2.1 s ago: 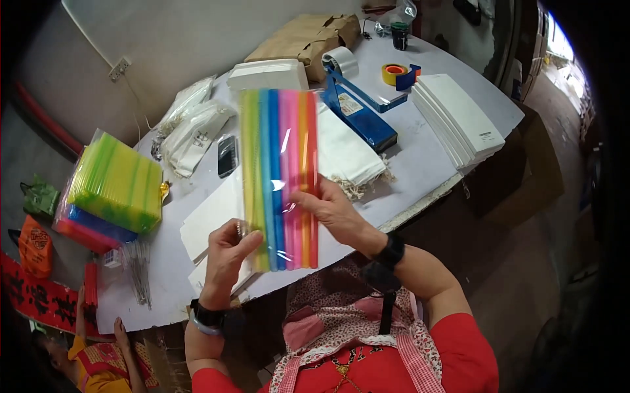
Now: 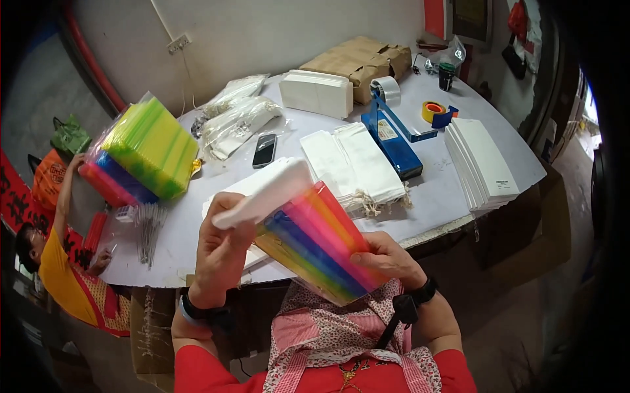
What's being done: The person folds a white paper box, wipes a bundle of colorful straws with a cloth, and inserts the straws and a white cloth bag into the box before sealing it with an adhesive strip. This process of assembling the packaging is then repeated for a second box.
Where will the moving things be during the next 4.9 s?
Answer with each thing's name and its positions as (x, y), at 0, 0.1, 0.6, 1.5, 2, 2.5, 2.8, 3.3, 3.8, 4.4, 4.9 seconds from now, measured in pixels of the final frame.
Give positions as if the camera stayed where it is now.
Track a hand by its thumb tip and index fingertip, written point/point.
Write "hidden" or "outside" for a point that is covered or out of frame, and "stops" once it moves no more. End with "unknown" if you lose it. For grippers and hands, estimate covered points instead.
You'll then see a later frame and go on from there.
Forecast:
clear pack of colorful straws: (320, 244) (328, 249) (328, 286) (323, 279) (352, 213) (349, 229) (343, 241) (361, 170) (226, 134) (220, 195) (247, 198)
white cloth drawstring bag: (271, 193) (286, 231) (288, 276) (286, 273) (307, 203) (304, 227) (302, 241) (344, 148) (154, 130) hidden hidden
white paper box with printed label: (252, 255) (252, 255) (252, 255) (252, 255) (256, 239) (250, 244) (246, 248) (259, 263) (251, 243) (246, 242) (233, 263)
left hand: (235, 216)/(249, 188) (244, 240)/(260, 219) (289, 274)/(290, 267) (284, 270)/(283, 258) (258, 270)/(248, 224) (255, 273)/(247, 225) (254, 279)/(246, 233) (268, 271)/(269, 224) (251, 214)/(237, 170) (231, 212)/(221, 182) (246, 220)/(238, 184)
right hand: (353, 259)/(338, 244) (349, 263)/(339, 252) (324, 285)/(332, 259) (296, 270)/(317, 259) (313, 197)/(338, 194) (307, 218)/(331, 212) (307, 233)/(330, 225) (273, 236)/(287, 222) (154, 41)/outside (206, 181)/(216, 150) (244, 175)/(248, 172)

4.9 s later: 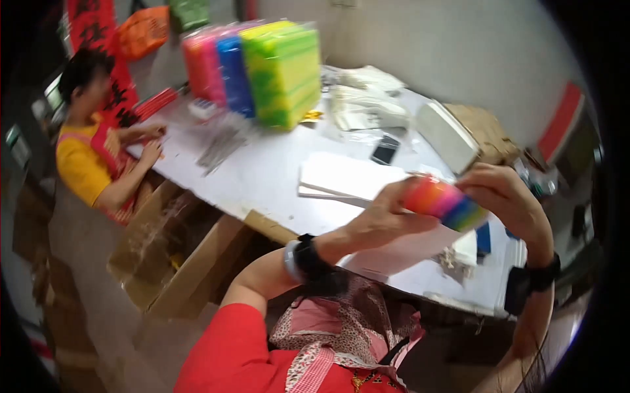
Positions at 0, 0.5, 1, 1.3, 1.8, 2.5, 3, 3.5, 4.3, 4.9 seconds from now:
clear pack of colorful straws: (445, 204) (436, 225) hidden hidden hidden (431, 182) (433, 187) (450, 196) hidden hidden
white paper box with printed label: (404, 251) (410, 259) (438, 260) (420, 274) (428, 256) (439, 227) (441, 230) (450, 234) (470, 243) (469, 242)
left hand: (431, 221)/(437, 186) (439, 241)/(447, 189) (412, 233)/(417, 225) (392, 197)/(395, 185) (388, 198)/(393, 187) (417, 165)/(423, 158) (418, 177)/(424, 169) (430, 187)/(439, 181) (452, 232)/(472, 218) (470, 226)/(476, 216)
right hand: (464, 190)/(459, 187) (462, 223)/(462, 216) (434, 240)/(446, 234) (419, 225)/(428, 225) (400, 215)/(415, 208) (444, 180)/(455, 179) (448, 191)/(459, 189) (469, 203)/(469, 195) (481, 229)/(488, 211) (484, 217)/(471, 204)

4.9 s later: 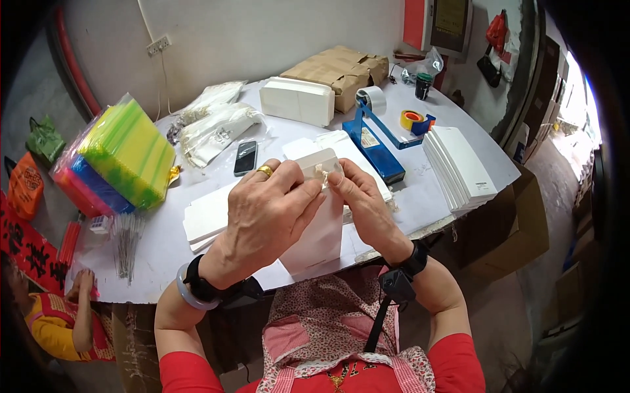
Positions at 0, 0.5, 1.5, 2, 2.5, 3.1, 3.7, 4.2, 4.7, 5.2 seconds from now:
white cloth drawstring bag: (322, 176) hidden hidden hidden (296, 195) (300, 200) (302, 199) (307, 203) hidden hidden
white paper box with printed label: (317, 221) (317, 256) (317, 238) (319, 245) (301, 228) (301, 230) (301, 229) (303, 229) (298, 225) (298, 225)
left hand: (316, 199)/(314, 185) (332, 192)/(329, 173) (341, 184)/(338, 181) (346, 175)/(336, 166) (241, 231)/(231, 219) (263, 219)/(255, 211) (269, 216)/(264, 212) (271, 219)/(267, 216) (275, 216)/(271, 205) (266, 215)/(247, 207)
right hand: (331, 176)/(314, 170) (368, 162)/(340, 161) (371, 165)/(342, 156) (368, 164)/(347, 163) (337, 166)/(323, 165) (335, 170)/(320, 170) (337, 172)/(319, 168) (342, 188)/(322, 180) (326, 190)/(313, 181) (330, 196)/(318, 190)

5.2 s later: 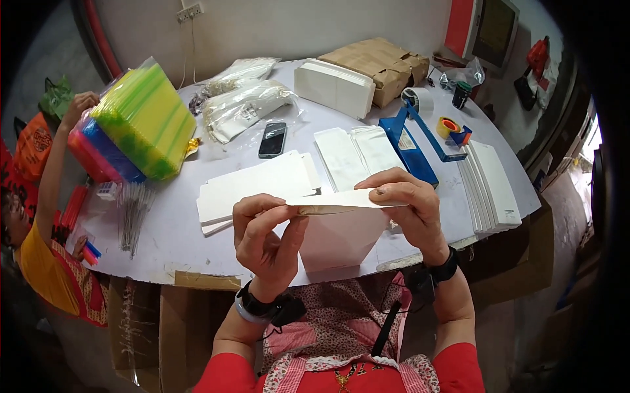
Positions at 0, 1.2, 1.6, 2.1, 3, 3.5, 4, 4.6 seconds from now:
white paper box with printed label: (340, 234) (359, 237) (348, 251) (345, 255) (341, 232) (343, 237) (346, 233) (350, 235)
left hand: (303, 215)/(284, 206) (338, 244)/(358, 236) (340, 266)/(353, 256) (321, 243)/(329, 221) (307, 215)/(318, 198) (306, 222)/(316, 215) (307, 208)/(315, 202) (356, 209)/(363, 196)
right hand: (379, 205)/(368, 197) (385, 234)/(370, 195) (373, 249)/(362, 222) (369, 235)/(364, 225) (373, 210)/(378, 204) (383, 227)/(384, 212) (384, 206)/(384, 196) (379, 231)/(376, 191)

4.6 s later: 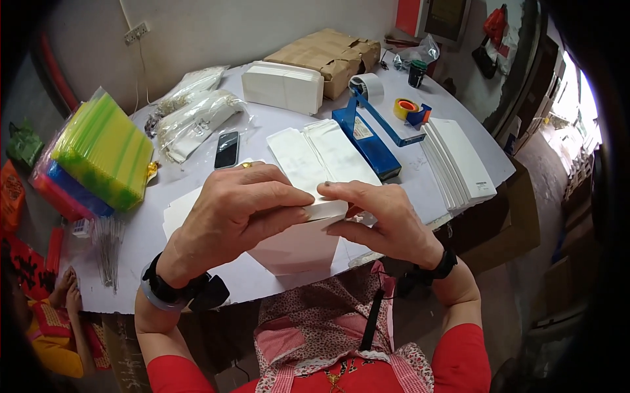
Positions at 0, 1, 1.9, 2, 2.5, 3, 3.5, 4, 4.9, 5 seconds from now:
white paper box with printed label: (300, 246) (300, 250) (286, 252) (284, 250) (297, 263) (308, 263) (306, 253) (305, 243) (291, 249) (292, 249)
clear adhesive strip: hidden hidden hidden hidden hidden hidden hidden (415, 125) (321, 248) (312, 248)
left hand: (301, 219)/(305, 204) (300, 226)/(299, 215) (264, 245)/(253, 227) (258, 247)/(244, 230) (293, 245)/(295, 226) (286, 240)/(296, 228) (279, 237)/(290, 228) (277, 224)/(286, 213) (274, 209)/(276, 200) (277, 207)/(280, 201)
right hand: (333, 236)/(321, 196) (335, 229)/(337, 214) (309, 238)/(319, 223) (308, 234)/(320, 220) (319, 235)/(329, 226) (316, 232)/(320, 219) (401, 114)/(404, 124) (412, 113)/(418, 124) (330, 259)/(332, 250) (320, 260)/(321, 250)

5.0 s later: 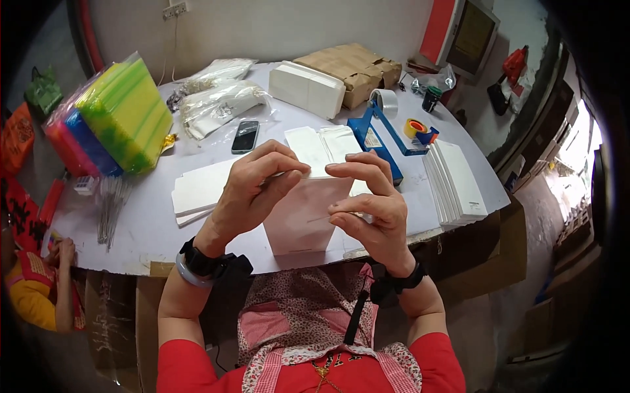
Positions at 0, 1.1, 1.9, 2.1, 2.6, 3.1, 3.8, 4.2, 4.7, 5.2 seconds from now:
white paper box with printed label: (305, 214) (301, 216) (316, 224) (308, 228) (335, 212) (459, 174) stops
white paper box: (210, 185) (210, 185) (210, 185) (210, 185) (210, 185) (210, 185) (232, 178) (226, 174) (239, 216) (293, 318)
clear adhesive strip: (323, 214) (316, 180) hidden hidden hidden hidden hidden hidden hidden hidden
left hand: (298, 176)/(301, 171) (306, 194)/(305, 171) (293, 189)/(307, 166) (306, 197)/(319, 180) (278, 152)/(275, 131) (248, 172)/(244, 168) (241, 188)/(223, 171) (238, 187)/(216, 166) (236, 213)/(229, 183) (294, 323)/(288, 305)
right hand: (327, 226)/(330, 217) (307, 186)/(351, 141) (334, 181)/(388, 138) (323, 174)/(372, 131) (394, 259)/(390, 249) (483, 194)/(481, 202) (278, 169)/(284, 159) (256, 166)/(257, 158) (294, 208)/(287, 199) (333, 307)/(324, 305)

